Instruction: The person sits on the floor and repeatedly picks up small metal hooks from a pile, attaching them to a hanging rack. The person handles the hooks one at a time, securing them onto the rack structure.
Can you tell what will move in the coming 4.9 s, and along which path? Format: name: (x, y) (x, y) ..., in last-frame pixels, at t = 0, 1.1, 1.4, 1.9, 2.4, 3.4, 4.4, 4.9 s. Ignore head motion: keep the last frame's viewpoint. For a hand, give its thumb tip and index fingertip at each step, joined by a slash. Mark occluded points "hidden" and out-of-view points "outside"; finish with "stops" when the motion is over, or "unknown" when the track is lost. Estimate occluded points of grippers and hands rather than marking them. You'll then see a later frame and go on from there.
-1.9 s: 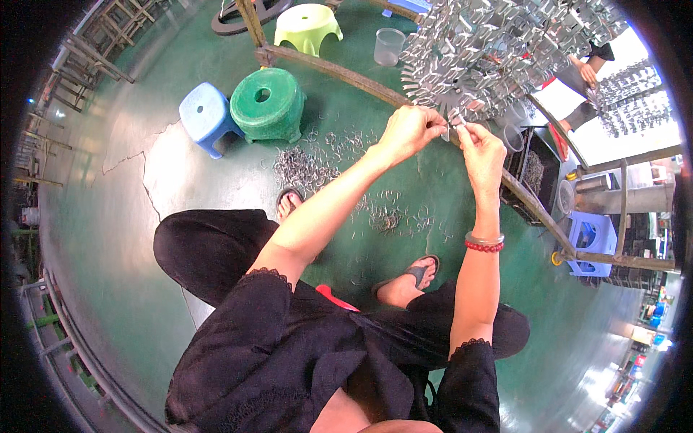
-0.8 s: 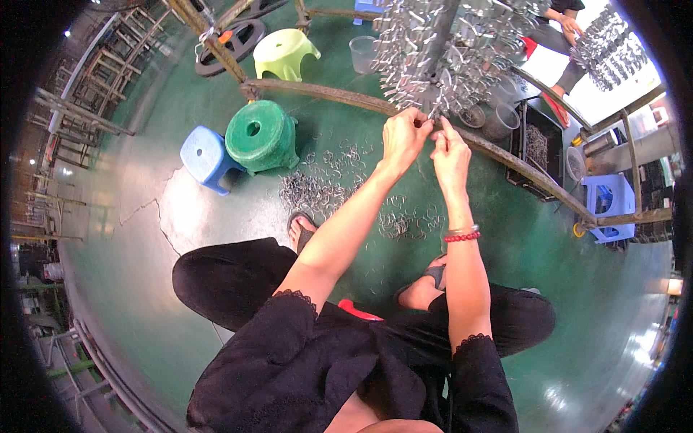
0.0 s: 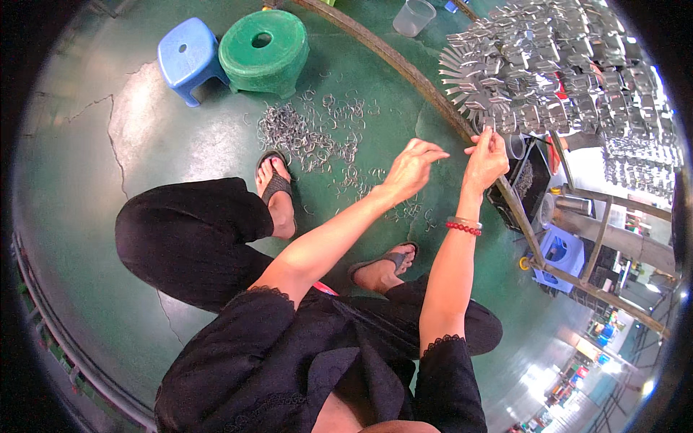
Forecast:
left hand: (426, 164)/(445, 155) (313, 143)/(313, 133) (316, 139)/(321, 131) (321, 135)/(329, 129) (308, 122)/(309, 114) (337, 116)/(355, 106) (334, 125)/(343, 121) (356, 122)/(372, 112)

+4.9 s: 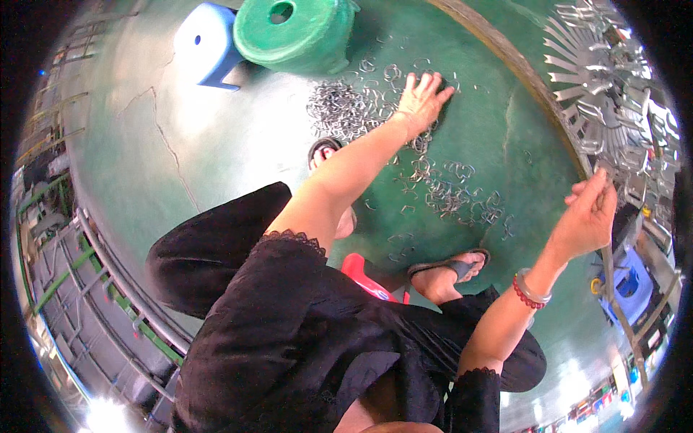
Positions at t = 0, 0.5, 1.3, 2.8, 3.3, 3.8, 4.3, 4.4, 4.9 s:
left hand: (434, 100)/(454, 88) (384, 127)/(377, 109) (406, 51)/(405, 46) (386, 113)/(400, 105) (345, 167)/(350, 155) (371, 145)/(381, 134) (370, 116)/(380, 110) (384, 126)/(392, 120) (385, 124)/(394, 108)
right hand: (599, 172)/(592, 169) (599, 170)/(588, 171) (600, 184)/(587, 188) (600, 174)/(601, 173) (599, 174)/(597, 173) (598, 171)/(596, 173) (598, 173)/(598, 172) (598, 173)/(597, 171) (599, 176)/(594, 176)

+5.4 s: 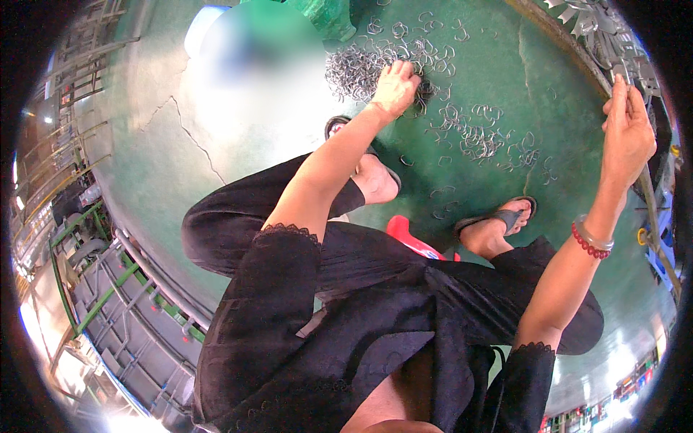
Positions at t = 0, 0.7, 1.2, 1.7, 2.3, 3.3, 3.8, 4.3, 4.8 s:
string of silver metal buckles: (622, 74) (618, 69) (613, 75) (614, 106) (608, 105) (612, 62) (609, 49) stops
small curved wire hook: hidden (460, 57) (513, 68) (590, 91) (595, 99) (582, 47) stops
left hand: (413, 88)/(419, 82) (445, 67)/(450, 62) (507, 69)/(503, 63) (583, 98)/(580, 93) (591, 111)/(589, 109) (566, 32)/(571, 34) (578, 26)/(586, 35) (579, 30)/(582, 38) (572, 29)/(577, 34)
right hand: (614, 77)/(613, 88) (613, 72)/(610, 86) (609, 80)/(606, 92) (616, 117)/(606, 125) (612, 114)/(605, 108) (602, 67)/(602, 66) (603, 55)/(604, 56) (595, 58)/(595, 61) (592, 62)/(594, 67)

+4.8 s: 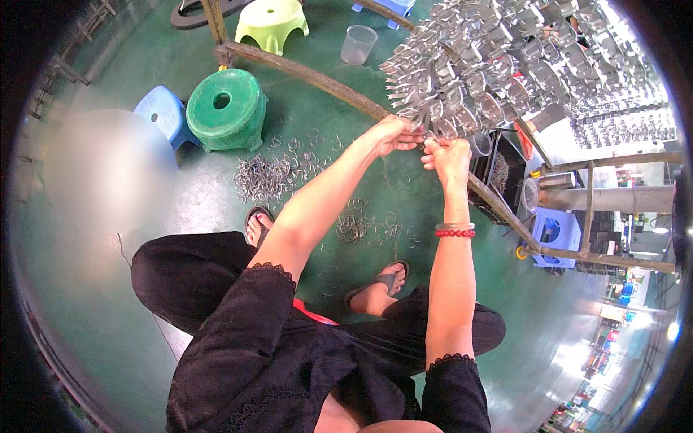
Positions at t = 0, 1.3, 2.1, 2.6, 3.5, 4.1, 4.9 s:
string of silver metal buckles: (439, 132) (428, 137) (410, 141) (412, 144) (413, 143) (402, 134) (409, 132)
small curved wire hook: (426, 133) (411, 132) hidden hidden hidden hidden hidden
left hand: (416, 124)/(420, 127) (405, 121)/(403, 126) (578, 70)/(584, 47) (558, 53)/(554, 25) (555, 51)/(549, 22) (568, 47)/(590, 35) (605, 44)/(594, 26)
right hand: (427, 142)/(430, 145) (424, 145)/(430, 146) (407, 150)/(412, 153) (407, 156)/(415, 159) (410, 153)/(415, 157) (401, 147)/(404, 149) (402, 140)/(409, 138)

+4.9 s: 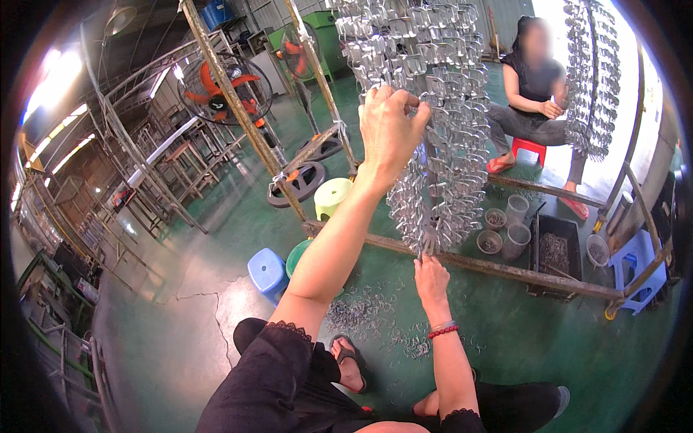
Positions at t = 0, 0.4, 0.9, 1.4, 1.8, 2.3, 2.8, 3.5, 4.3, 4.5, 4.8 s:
string of silver metal buckles: (421, 254) (429, 252) (440, 249) (450, 246) (446, 244) (450, 241) (454, 242) (458, 246) (463, 255) (460, 260) (448, 272)
left hand: (424, 107)/(412, 106) (424, 110)/(414, 111) (412, 122)/(400, 121) (410, 282)/(411, 278) (432, 254)/(439, 250) (434, 243)/(443, 248) (441, 252)/(443, 248) (432, 250)/(437, 252) (445, 281)/(452, 283) stops
right hand: (416, 261)/(424, 258) (451, 221)/(453, 215) (469, 202)/(471, 206) (446, 248)/(452, 245) (444, 240)/(452, 248) (443, 242)/(448, 249) (444, 245)/(449, 251) (447, 255)/(454, 260) (450, 277)/(452, 277) (449, 277)/(451, 275) (447, 274)/(447, 273)

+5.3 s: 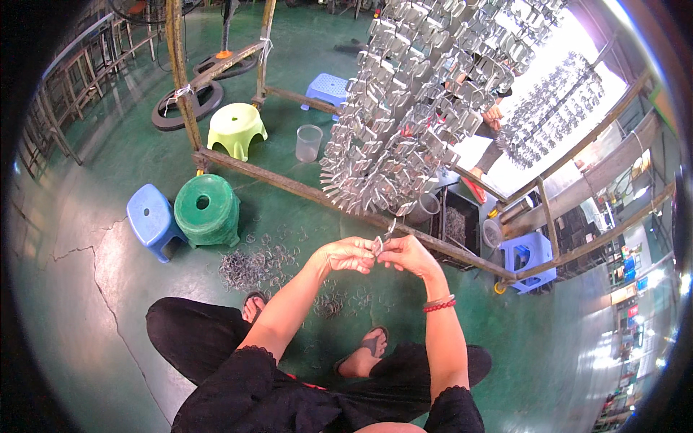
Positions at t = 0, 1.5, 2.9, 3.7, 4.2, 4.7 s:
string of silver metal buckles: (379, 246) (391, 233) (394, 227) (389, 199) (386, 194) (390, 202)
small curved wire hook: (375, 252) (384, 241) (387, 235) (366, 204) (369, 201) (372, 210)
left hand: (373, 254)/(378, 253) (381, 239)/(385, 246) (382, 237)/(388, 237) (353, 202)/(359, 202) (362, 200)/(367, 201) (361, 201)/(368, 204)
right hand: (380, 259)/(376, 255) (387, 236)/(388, 237) (390, 234)/(397, 240) (381, 207)/(388, 208) (380, 203)/(387, 202) (383, 208)/(390, 202)

